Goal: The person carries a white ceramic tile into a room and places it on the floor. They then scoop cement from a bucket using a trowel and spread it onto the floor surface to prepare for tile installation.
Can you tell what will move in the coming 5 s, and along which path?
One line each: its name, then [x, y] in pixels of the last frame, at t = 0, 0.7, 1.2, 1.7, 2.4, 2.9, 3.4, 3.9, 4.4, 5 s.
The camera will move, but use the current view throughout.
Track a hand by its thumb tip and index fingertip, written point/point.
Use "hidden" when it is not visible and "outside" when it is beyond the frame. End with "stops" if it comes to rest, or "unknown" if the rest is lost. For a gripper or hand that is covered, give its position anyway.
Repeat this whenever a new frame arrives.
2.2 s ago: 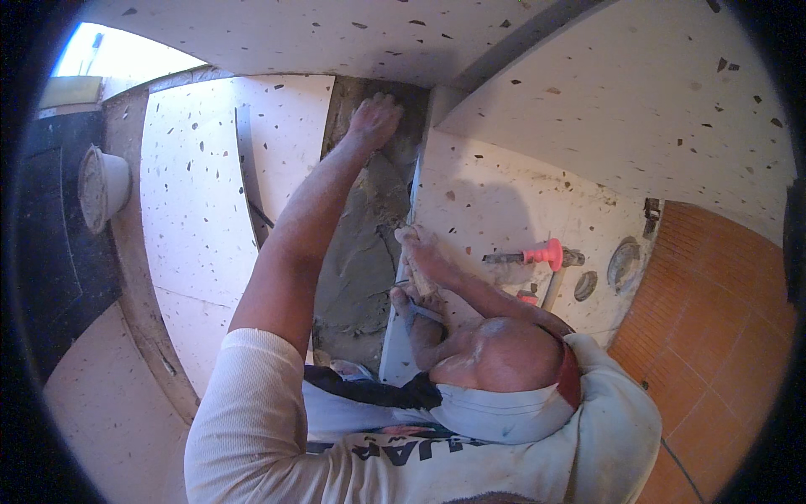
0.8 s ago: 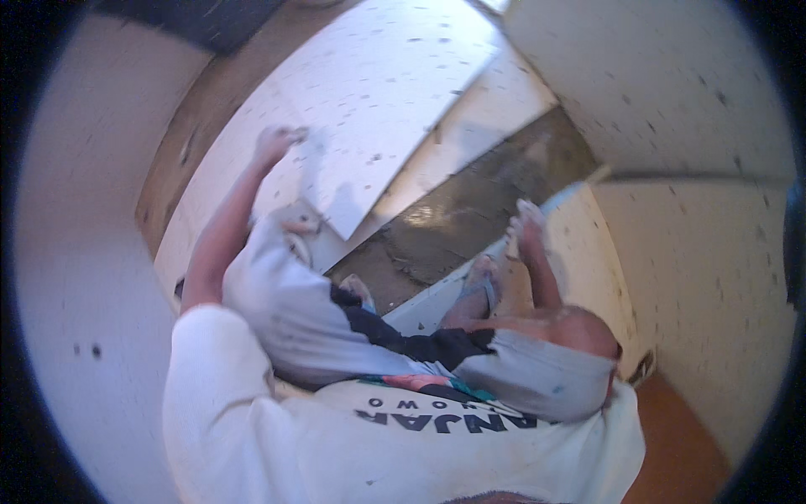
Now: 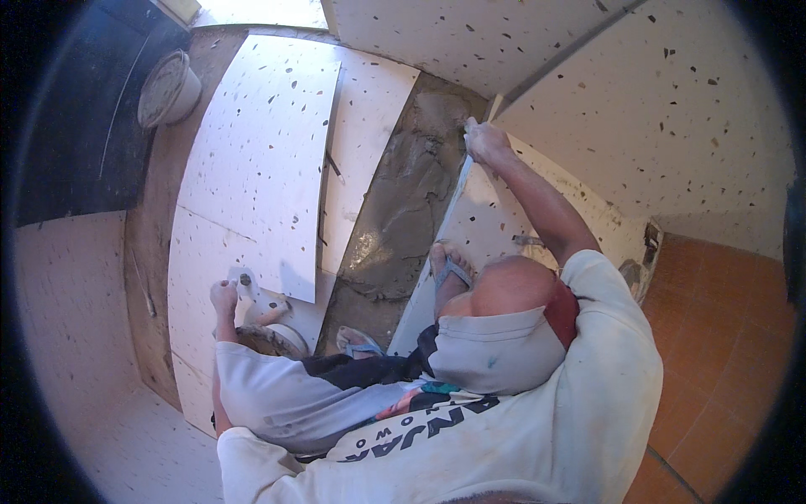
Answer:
pointed trowel with wooden handle: [461, 123] [451, 125] [431, 120] [443, 138] [423, 112] [430, 119] [429, 111] [436, 111] [429, 132] [420, 154]
left hand: [234, 281]/[230, 285] [238, 284]/[233, 286] [234, 284]/[233, 285] [231, 274]/[229, 276] [230, 278]/[227, 279] [233, 273]/[230, 273] [229, 278]/[227, 278] [230, 274]/[227, 273] [229, 270]/[226, 271] [233, 269]/[231, 268]
right hand: [470, 135]/[476, 130] [453, 124]/[451, 135] [427, 122]/[426, 131] [446, 135]/[439, 147] [422, 112]/[413, 123] [425, 128]/[423, 135] [433, 129]/[435, 129] [433, 128]/[439, 130] [431, 134]/[434, 146] [417, 154]/[412, 166]

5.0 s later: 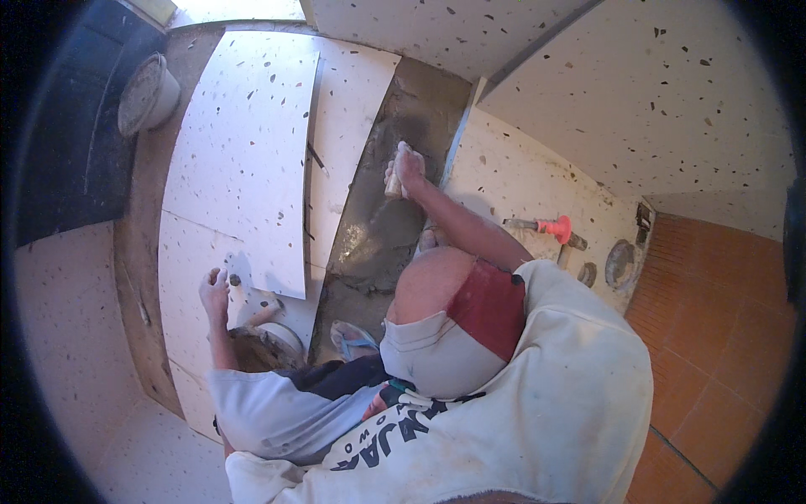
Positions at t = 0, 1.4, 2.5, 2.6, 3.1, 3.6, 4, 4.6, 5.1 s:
pointed trowel with wooden handle: [404, 141] [413, 109] [415, 101] [414, 100] [423, 103] [402, 141] [416, 136] [437, 119] [240, 247]
left hand: [222, 270]/[220, 270] [223, 264]/[220, 263] [226, 271]/[224, 271] [227, 270]/[224, 270] [226, 265]/[225, 264] [228, 257]/[225, 256] [225, 257]/[222, 255] [202, 289]/[197, 287] [224, 388]/[221, 390]
right hand: [401, 141]/[396, 154] [416, 128]/[414, 140] [414, 110]/[416, 119] [411, 118]/[414, 124] [422, 119]/[427, 125] [409, 168]/[411, 167] [416, 161]/[421, 165] [432, 145]/[437, 142] [278, 235]/[262, 217]

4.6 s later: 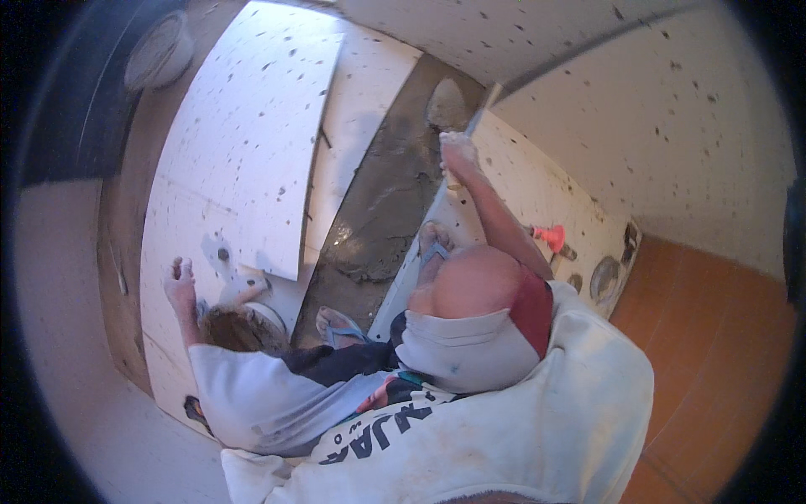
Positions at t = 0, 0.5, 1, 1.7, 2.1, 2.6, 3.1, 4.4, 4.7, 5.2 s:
pointed trowel with wooden handle: [447, 117] [242, 214] [217, 329] [267, 335] [279, 344] [268, 303] [415, 159] [438, 140] [422, 157] [435, 120]
cement bucket with wire handle: [244, 333] [244, 333] [253, 337] [251, 336] [250, 335] [230, 324] stops
left hand: [187, 261]/[182, 258] [201, 368]/[196, 371] [225, 371]/[237, 372] [215, 359]/[222, 360] [215, 358]/[222, 359] [217, 372]/[221, 373] [163, 319]/[162, 313] [303, 336]/[294, 298] [302, 348]/[287, 308] [308, 357]/[291, 310]
right hand: [439, 142]/[444, 139] [291, 204]/[274, 184] [228, 321]/[228, 312] [283, 326]/[282, 318] [295, 329]/[296, 328] [313, 302]/[309, 279] [432, 191]/[433, 186] [418, 142]/[413, 148] [416, 164]/[410, 170] [431, 124]/[419, 128]

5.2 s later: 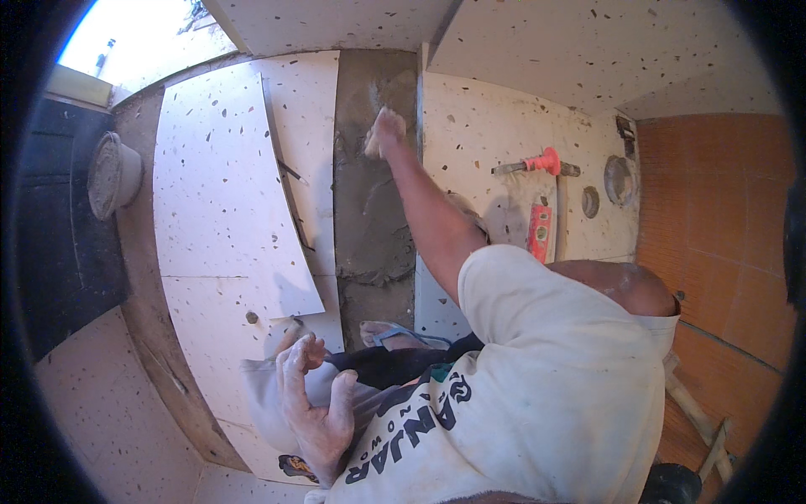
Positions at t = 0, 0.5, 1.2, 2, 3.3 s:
pointed trowel with wooden handle: [384, 106] [374, 106] [380, 92] [386, 85] [372, 117]
left hand: [347, 380]/[313, 345] [349, 381]/[308, 344] [359, 382]/[315, 340] [343, 398]/[300, 353] [354, 412]/[305, 371]
right hand: [382, 111]/[373, 121] [373, 107]/[362, 119] [376, 114]/[378, 115] [375, 92]/[375, 99] [369, 124]/[361, 137]

